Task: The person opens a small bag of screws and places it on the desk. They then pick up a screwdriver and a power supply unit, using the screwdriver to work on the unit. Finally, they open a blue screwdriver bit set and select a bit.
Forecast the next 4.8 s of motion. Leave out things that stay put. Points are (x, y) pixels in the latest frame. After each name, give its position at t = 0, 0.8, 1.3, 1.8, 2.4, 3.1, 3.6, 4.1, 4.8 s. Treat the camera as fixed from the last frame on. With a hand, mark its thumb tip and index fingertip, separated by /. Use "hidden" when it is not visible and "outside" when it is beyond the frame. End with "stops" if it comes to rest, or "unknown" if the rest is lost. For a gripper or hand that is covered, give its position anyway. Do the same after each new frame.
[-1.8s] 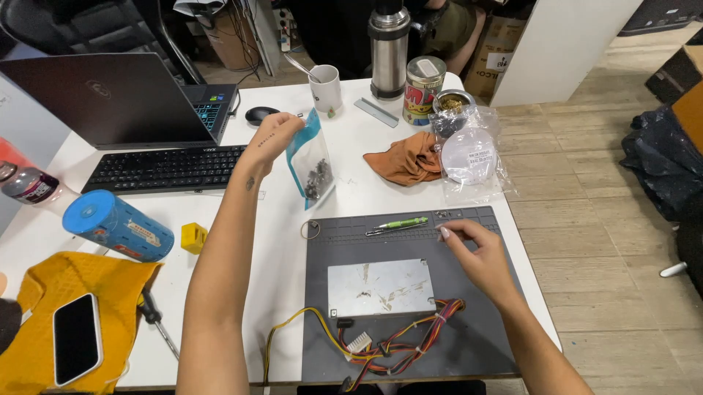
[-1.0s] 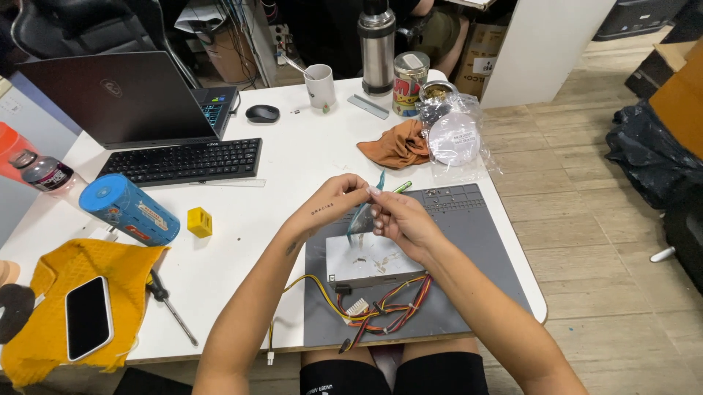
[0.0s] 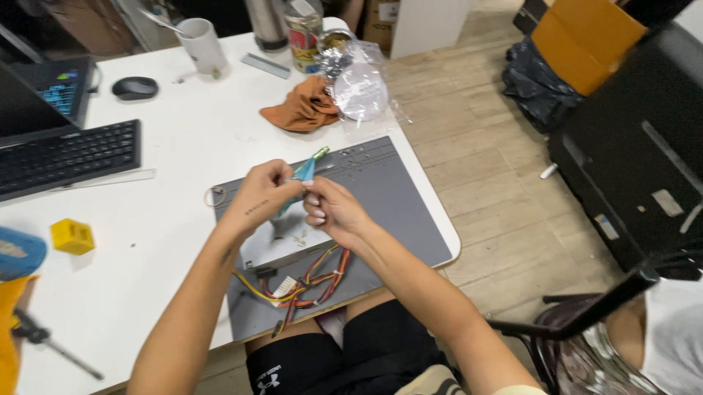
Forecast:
clear zip bag of screws with blue trim: (294, 194) (295, 189) (297, 202) (298, 198) (277, 197) (273, 191) (263, 205) stops
left hand: (301, 186)/(289, 187) (298, 180)/(298, 185) (301, 174)/(297, 194) (297, 178)/(277, 194) (237, 175)/(251, 188) (247, 196)/(248, 193) (198, 231)/(160, 203) (106, 286)/(105, 246) (196, 282)/(226, 282)
right hand: (304, 183)/(310, 188) (306, 181)/(309, 188) (306, 180)/(314, 203) (310, 193)/(322, 219) (296, 233)/(283, 234) (313, 236)/(294, 220) (390, 202)/(376, 186) (436, 183)/(423, 155) (387, 214)/(374, 217)

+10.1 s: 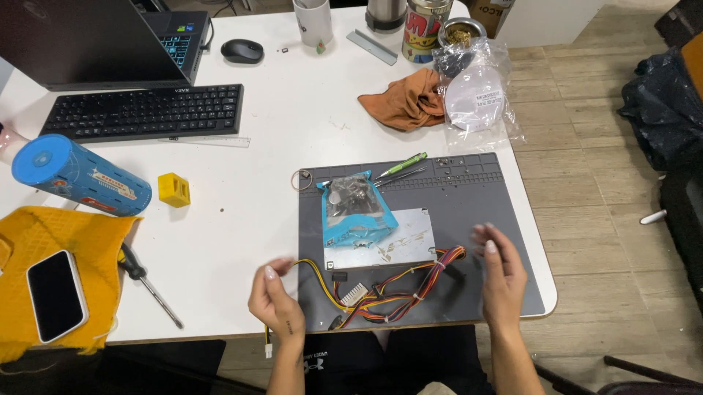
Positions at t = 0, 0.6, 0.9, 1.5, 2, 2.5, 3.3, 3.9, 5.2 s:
left hand: (267, 271)/(288, 262) (198, 255)/(179, 204) (383, 272)/(362, 201) (318, 248)/(352, 200) (312, 251)/(338, 208) (328, 266)/(318, 218) (354, 231)/(364, 216) (361, 245)/(366, 204) (353, 244)/(358, 241)
right hand: (491, 245)/(488, 226) (624, 234)/(609, 178) (496, 238)/(481, 183) (487, 238)/(434, 199) (482, 232)/(433, 201) (473, 251)/(439, 223) (473, 201)/(473, 192) (441, 170)/(439, 160) (436, 166)/(436, 163)

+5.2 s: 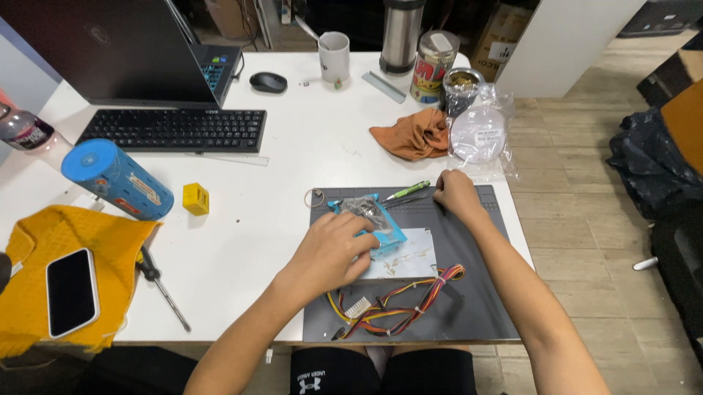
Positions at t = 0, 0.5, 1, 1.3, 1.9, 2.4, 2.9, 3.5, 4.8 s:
clear zip bag of screws with blue trim: (371, 223) (381, 224) (397, 203) (397, 196) (382, 182) (380, 178) (381, 175) (382, 180) (373, 184)
small metal screws: hidden hidden (450, 189) (454, 170) (382, 145) hidden hidden hidden hidden
left hand: (366, 251)/(371, 249) (368, 217)/(367, 217) (395, 190)/(388, 191) (395, 186)/(388, 188) (379, 176)/(377, 179) (374, 173)/(373, 177) (376, 173)/(374, 176) (378, 176)/(376, 179) (370, 175)/(368, 178)
right hand: (441, 192)/(440, 189) (440, 192)/(439, 189) (449, 197)/(444, 191) (453, 183)/(453, 171) (416, 178)/(415, 174) (441, 198)/(435, 182) (445, 198)/(440, 190) (450, 200)/(444, 200) (398, 172)/(384, 169)

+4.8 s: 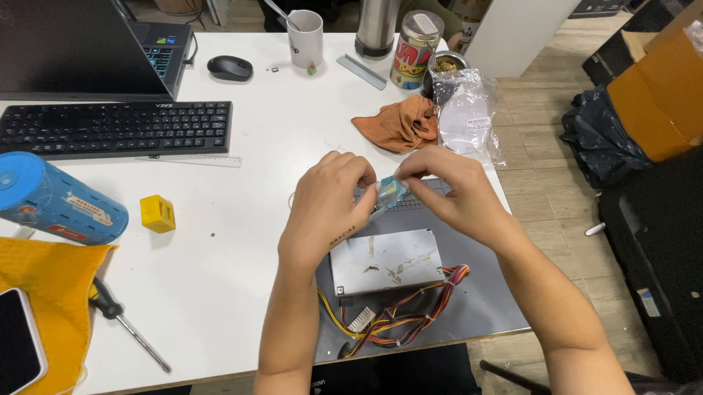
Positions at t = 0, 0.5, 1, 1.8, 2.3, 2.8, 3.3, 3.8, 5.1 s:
right hand: (407, 180)/(395, 177) (445, 211)/(448, 202) (452, 204)/(458, 202) (456, 203)/(455, 198) (450, 204)/(449, 201) (410, 188)/(403, 185) (449, 165)/(453, 161) (454, 189)/(460, 176) (454, 186)/(453, 180)

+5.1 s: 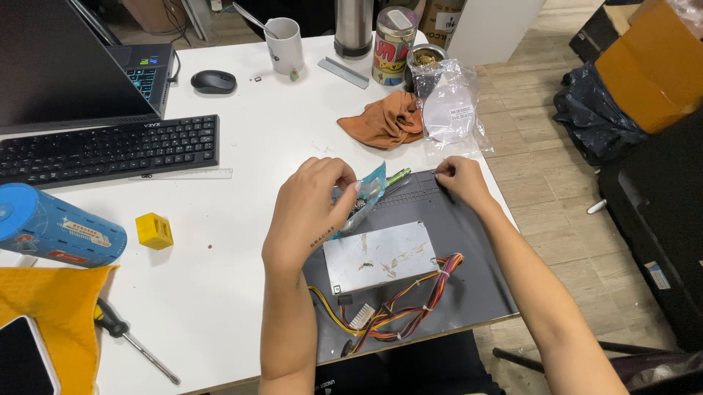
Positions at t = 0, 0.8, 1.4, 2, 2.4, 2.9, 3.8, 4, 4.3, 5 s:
right hand: (440, 177)/(438, 171) (446, 182)/(443, 175) (451, 173)/(449, 167) (447, 165)/(447, 157) (446, 165)/(446, 160) (445, 163)/(442, 159) (443, 161)/(443, 162) (440, 162)/(440, 161) (447, 157)/(446, 150) (442, 166)/(442, 165)

